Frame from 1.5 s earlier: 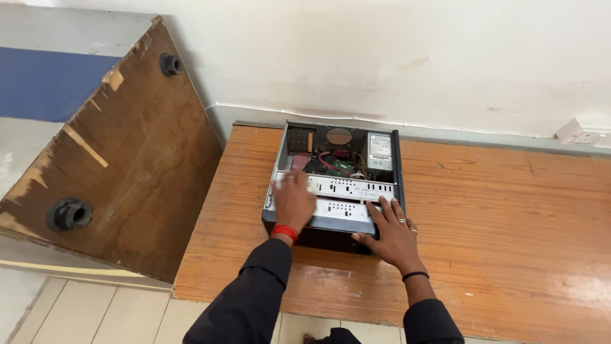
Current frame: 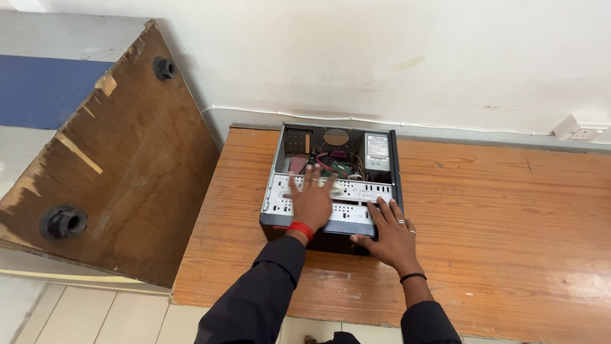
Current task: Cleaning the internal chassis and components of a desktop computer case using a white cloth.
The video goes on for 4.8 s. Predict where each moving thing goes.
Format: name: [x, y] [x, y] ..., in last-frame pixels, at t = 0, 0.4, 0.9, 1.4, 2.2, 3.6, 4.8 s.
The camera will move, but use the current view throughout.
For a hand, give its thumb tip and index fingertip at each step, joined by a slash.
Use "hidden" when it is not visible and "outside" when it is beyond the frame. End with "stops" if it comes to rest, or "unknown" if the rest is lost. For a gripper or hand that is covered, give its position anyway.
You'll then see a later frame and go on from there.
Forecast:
white cloth: [331, 186] [292, 177] [346, 194] [310, 192] [304, 198] [335, 211] [367, 214]
left hand: [328, 195]/[338, 173] [284, 183]/[278, 164] [340, 200]/[342, 177] [313, 197]/[303, 176] [302, 198]/[300, 184] [317, 201]/[311, 174] [317, 224]/[304, 191]
right hand: [352, 238]/[370, 204] [351, 238]/[368, 204] [352, 238]/[370, 204] [356, 240]/[372, 205] [353, 241]/[370, 205] [343, 221]/[345, 210] [379, 225]/[366, 207]

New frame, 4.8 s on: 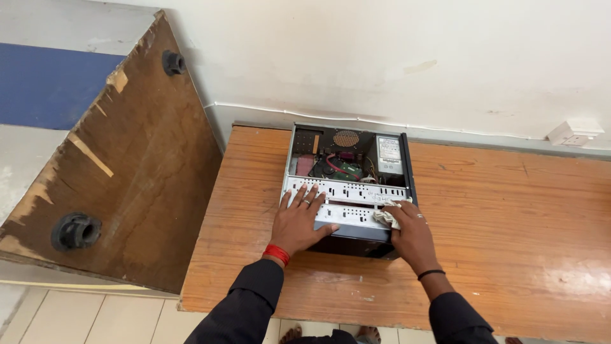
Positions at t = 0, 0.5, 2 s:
white cloth: [387, 217] [358, 216] [343, 228]
right hand: [398, 227]/[385, 210] [359, 227]/[357, 210] [346, 240]/[344, 218]

